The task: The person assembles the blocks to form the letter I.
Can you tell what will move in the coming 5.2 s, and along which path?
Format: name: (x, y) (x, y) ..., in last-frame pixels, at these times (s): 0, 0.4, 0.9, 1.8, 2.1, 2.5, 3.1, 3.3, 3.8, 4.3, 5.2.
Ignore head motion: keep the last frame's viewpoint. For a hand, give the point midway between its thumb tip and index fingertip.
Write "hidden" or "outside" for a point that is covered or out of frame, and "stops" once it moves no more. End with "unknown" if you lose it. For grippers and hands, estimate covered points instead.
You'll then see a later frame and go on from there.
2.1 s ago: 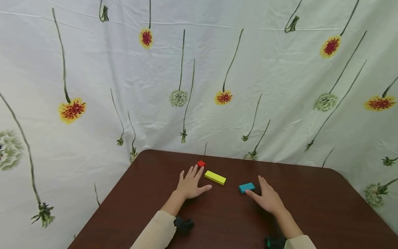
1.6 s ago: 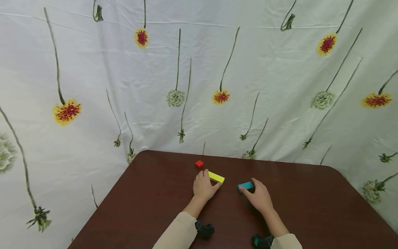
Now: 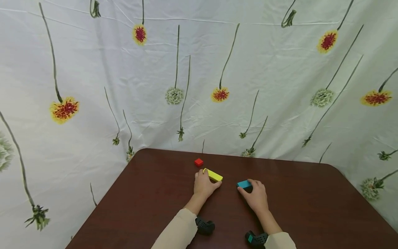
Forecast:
long yellow block: (214, 175) (213, 176) (214, 177) (216, 183) (218, 187) (220, 189) (223, 194) (224, 195) (227, 200) (226, 204) (224, 213)
left hand: (206, 175) (205, 176) (206, 176) (209, 183) (210, 186) (212, 188) (215, 193) (217, 194) (219, 198) (219, 203) (217, 212)

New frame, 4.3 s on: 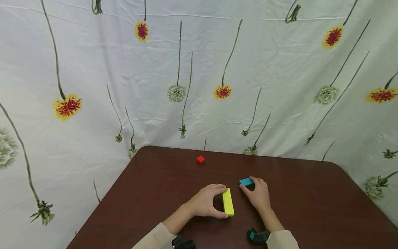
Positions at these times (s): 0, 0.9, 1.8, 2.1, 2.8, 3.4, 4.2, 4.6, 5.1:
long yellow block: (228, 202) (226, 211) (225, 210) (225, 211) (225, 211) stops
blue rectangular block: (246, 182) (246, 182) (246, 182) (246, 182) (243, 182) (237, 185) (233, 189) (230, 192) (227, 199)
left hand: (220, 201) (219, 209) stops
right hand: (238, 181) (238, 181) (238, 182) (238, 182) (235, 181) (229, 184) (225, 187) (221, 191) (219, 198)

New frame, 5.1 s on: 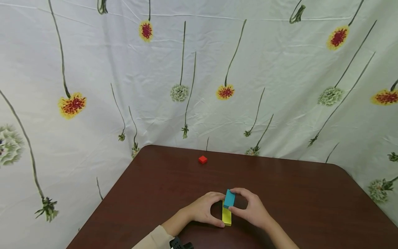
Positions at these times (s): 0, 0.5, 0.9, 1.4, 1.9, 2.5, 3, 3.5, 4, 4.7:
long yellow block: (227, 214) (224, 207) (227, 204) (227, 206) (227, 209) stops
blue rectangular block: (229, 199) (228, 210) (226, 219) (226, 226) (226, 236) (226, 240) (228, 237) stops
right hand: (220, 198) (218, 210) (217, 217) (217, 223) (217, 235) stops

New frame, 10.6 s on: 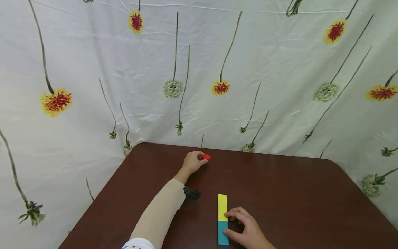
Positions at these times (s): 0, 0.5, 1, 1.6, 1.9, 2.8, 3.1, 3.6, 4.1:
small red cube: (206, 158) (213, 166) (216, 174) (219, 182) (220, 185) (222, 189) stops
left hand: (198, 158) (204, 167) (207, 174) (210, 181) (211, 184) (213, 186) (213, 187) (212, 187) (208, 189)

